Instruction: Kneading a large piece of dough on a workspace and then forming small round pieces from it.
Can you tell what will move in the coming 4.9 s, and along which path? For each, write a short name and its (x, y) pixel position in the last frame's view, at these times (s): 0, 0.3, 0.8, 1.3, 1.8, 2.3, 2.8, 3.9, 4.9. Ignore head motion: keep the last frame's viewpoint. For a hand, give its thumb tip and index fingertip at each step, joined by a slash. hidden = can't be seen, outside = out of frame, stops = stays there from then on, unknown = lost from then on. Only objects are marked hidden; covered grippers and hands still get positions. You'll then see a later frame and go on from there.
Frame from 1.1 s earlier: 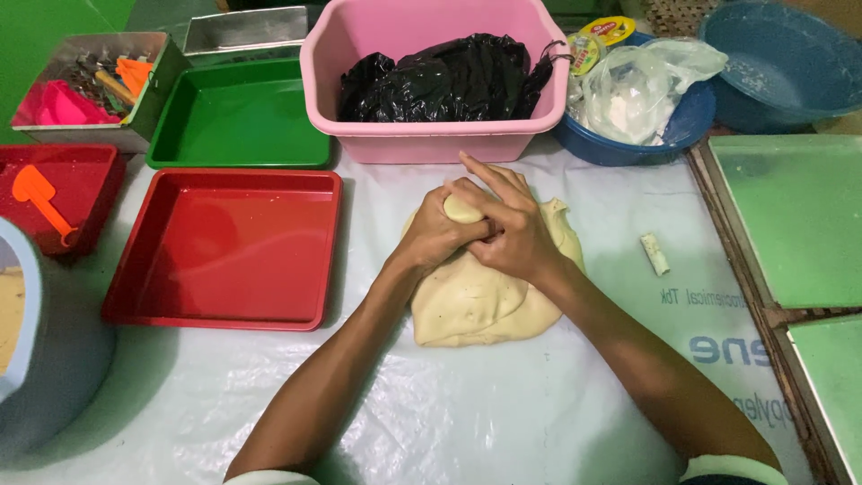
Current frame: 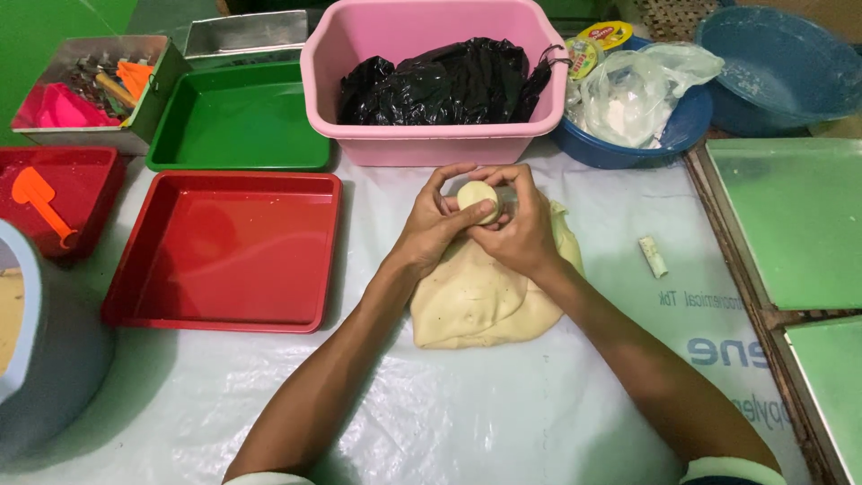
small round dough piece: (478, 201) (483, 211) (492, 211) (490, 215) (487, 217) (488, 217) (482, 209) (160, 216) (155, 219)
left hand: (488, 204)/(472, 165) (495, 217)/(476, 162) (501, 238)/(481, 159) (490, 217)/(477, 163) (484, 210)/(473, 160) (499, 229)/(478, 156) (494, 213)/(457, 152) (487, 215)/(492, 179) (439, 209)/(467, 198)
right hand: (468, 217)/(484, 181) (460, 227)/(460, 194) (460, 223)/(469, 203) (458, 225)/(462, 197) (459, 228)/(455, 202) (456, 223)/(457, 205) (463, 223)/(465, 175) (191, 235)/(170, 201) (179, 232)/(169, 206)

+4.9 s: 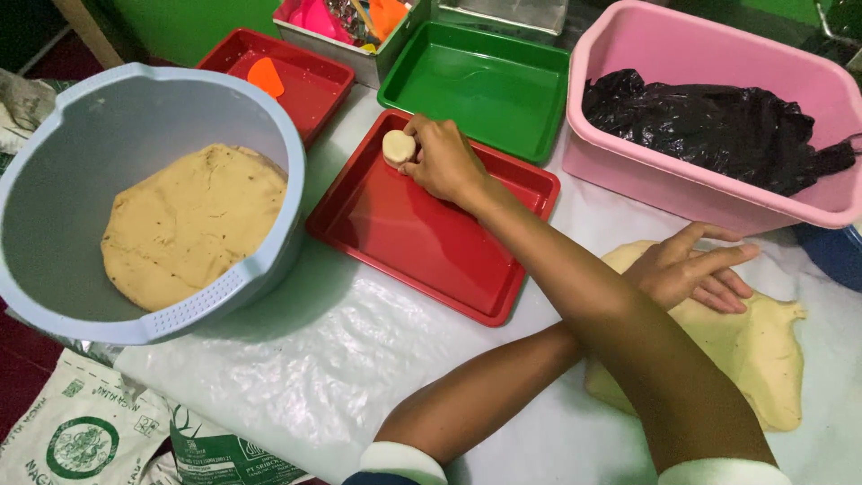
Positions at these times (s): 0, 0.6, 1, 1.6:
left hand: (742, 255)/(739, 248) (744, 266)/(746, 257) (739, 271)/(742, 262) (738, 270)/(743, 268)
right hand: (404, 167)/(408, 140) (503, 189)/(508, 163) (538, 209)/(551, 205) (549, 200)/(550, 202)

